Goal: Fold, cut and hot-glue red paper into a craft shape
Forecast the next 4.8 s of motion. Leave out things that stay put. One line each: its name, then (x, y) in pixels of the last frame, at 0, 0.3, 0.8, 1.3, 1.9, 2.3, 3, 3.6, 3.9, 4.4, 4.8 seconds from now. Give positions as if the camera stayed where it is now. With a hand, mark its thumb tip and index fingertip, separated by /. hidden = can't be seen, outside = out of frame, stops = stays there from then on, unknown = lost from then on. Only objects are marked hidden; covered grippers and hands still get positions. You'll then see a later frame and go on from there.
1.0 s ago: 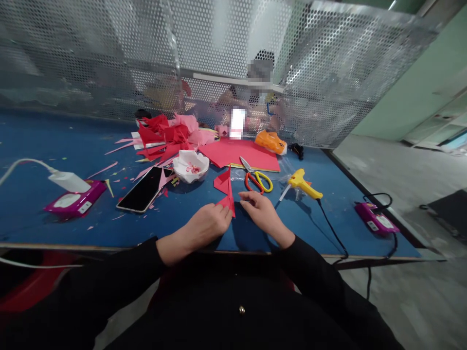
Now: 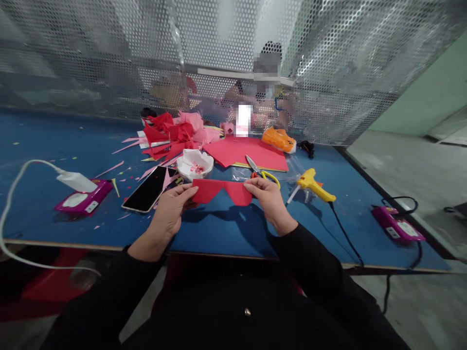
folded red paper shape: (222, 190) (221, 193) (219, 190) (213, 186) stops
yellow hot glue gun: (312, 184) (312, 184) (312, 184) (308, 180) (337, 169) (259, 164) (238, 171) (235, 175) stops
left hand: (200, 187)/(198, 186) (200, 178)/(204, 170) (222, 183)/(224, 187) (219, 177)/(220, 180) (219, 177)/(220, 177) (215, 175)/(215, 174) stops
right hand: (243, 183)/(243, 185) (241, 184)/(241, 185) (289, 176)/(290, 165) (314, 191)/(314, 188) (323, 177)/(318, 180) (262, 176)/(259, 180) (239, 190)/(239, 190) (235, 192)/(236, 193) (235, 192)/(237, 193) (235, 192)/(238, 194) (235, 192)/(240, 196)

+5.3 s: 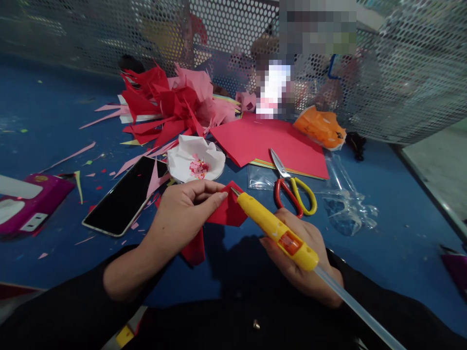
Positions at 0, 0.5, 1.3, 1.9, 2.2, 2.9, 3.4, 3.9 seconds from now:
folded red paper shape: (223, 211) (223, 211) (222, 210) (220, 207) (222, 207) (230, 228) (230, 229) (234, 231)
yellow hot glue gun: (281, 234) (281, 234) (282, 233) (321, 201) (375, 194) (365, 206) stops
left hand: (228, 194)/(229, 193) (228, 194)/(229, 192) (226, 195)/(230, 190) (225, 191)/(225, 188) (227, 191)/(224, 186) (233, 208)/(239, 208) (228, 211)/(240, 209) (227, 215)/(240, 217)
right hand: (263, 234)/(271, 240) (263, 233)/(272, 240) (263, 233)/(272, 239) (303, 210)/(295, 204) (364, 204)/(370, 203) unknown

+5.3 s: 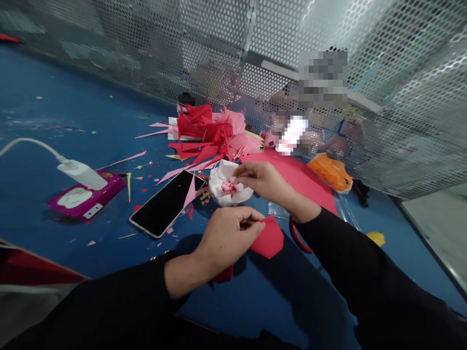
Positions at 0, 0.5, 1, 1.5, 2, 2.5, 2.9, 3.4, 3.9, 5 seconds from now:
folded red paper shape: (263, 240) (264, 241) (258, 228) (264, 233) (266, 242) (268, 243) (269, 244) (270, 245) (266, 242) (264, 248)
tiny pink paper square: hidden hidden (260, 187) (286, 230) (276, 232) (276, 233) (277, 234) (282, 232) (279, 233) (275, 230)
left hand: (262, 224)/(270, 226) (263, 225)/(270, 227) (255, 218)/(253, 208) (262, 228)/(266, 231) (275, 238)/(270, 235) (273, 235)/(270, 236) (276, 237)/(272, 238) (274, 238)/(271, 238) (275, 233)/(269, 221) (273, 234)/(274, 231)
right hand: (238, 179)/(233, 179) (240, 181)/(234, 180) (264, 191)/(255, 184) (294, 231)/(287, 222) (283, 235)/(277, 229) (288, 235)/(279, 232) (281, 234)/(280, 236) (287, 232)/(287, 238) (282, 232)/(283, 238) (277, 232)/(282, 240)

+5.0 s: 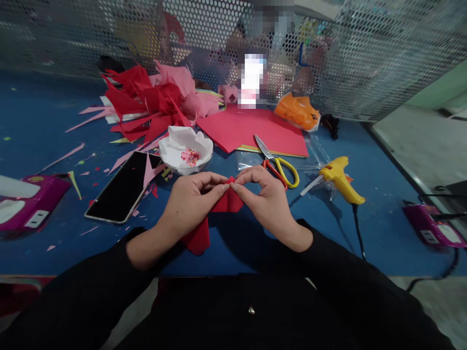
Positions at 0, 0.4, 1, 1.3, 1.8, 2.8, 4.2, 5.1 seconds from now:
yellow hot glue gun: (339, 176) (339, 176) (339, 176) (339, 176) (339, 176) (339, 176) (334, 172) (275, 221)
tiny pink paper square: (231, 183) (232, 184) (231, 184) (231, 185) (233, 186) (230, 187) (228, 177) (223, 173)
left hand: (230, 187)/(232, 185) (230, 187)/(232, 186) (230, 186)/(230, 186) (232, 187)/(231, 189) (232, 183)/(226, 194) (231, 181)/(225, 195) (231, 190)/(229, 191) (228, 187)/(225, 189)
right hand: (234, 184)/(237, 189) (234, 185)/(239, 191) (235, 184)/(242, 178) (234, 186)/(240, 180) (235, 188)/(238, 183) (234, 189)/(238, 184) (337, 184)/(338, 184) (258, 225)/(259, 222)

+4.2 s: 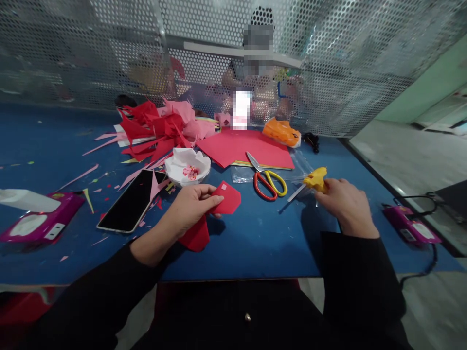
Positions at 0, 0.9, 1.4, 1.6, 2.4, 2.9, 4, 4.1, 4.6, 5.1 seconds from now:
yellow hot glue gun: (317, 181) (263, 220) (259, 227) (259, 226) (260, 224) (261, 223) (261, 221) (261, 221) (265, 217) (284, 198)
right hand: (321, 191)/(322, 191) (250, 225)/(251, 223) (248, 225)/(250, 225) (249, 225)/(251, 225) (249, 222)/(254, 228) (249, 222)/(256, 228) (248, 222)/(257, 228) (248, 221)/(257, 227) (256, 217)/(258, 215) (273, 209)/(268, 207)

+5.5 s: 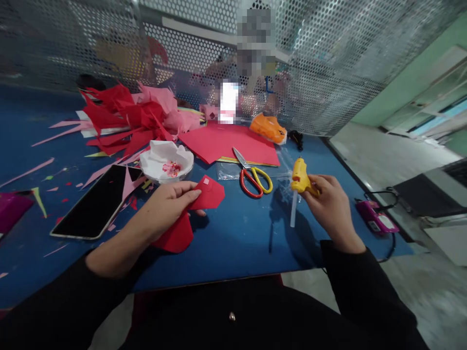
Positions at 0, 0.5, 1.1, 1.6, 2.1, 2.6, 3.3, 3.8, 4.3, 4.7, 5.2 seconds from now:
folded red paper shape: (202, 200) (202, 201) (208, 210) (213, 208) (215, 208) (214, 208) (213, 206) (210, 204) (208, 202) stops
tiny pink paper square: (207, 181) (209, 182) (214, 193) (216, 195) (218, 196) (217, 195) (216, 194) (213, 191) (211, 189) stops
left hand: (209, 192)/(211, 193) (208, 190)/(207, 194) (204, 201)/(213, 206) (203, 203)/(214, 207) (203, 205)/(215, 208) (203, 206)/(214, 208) (201, 205)/(213, 207) (199, 200)/(211, 203) stops
right hand: (303, 188)/(302, 177) (301, 189)/(300, 182) (227, 160)/(222, 160) (178, 158)/(177, 163) (173, 157)/(172, 164) (168, 167)/(171, 171) (167, 168)/(169, 172) (163, 160)/(163, 164) (168, 156)/(167, 159) stops

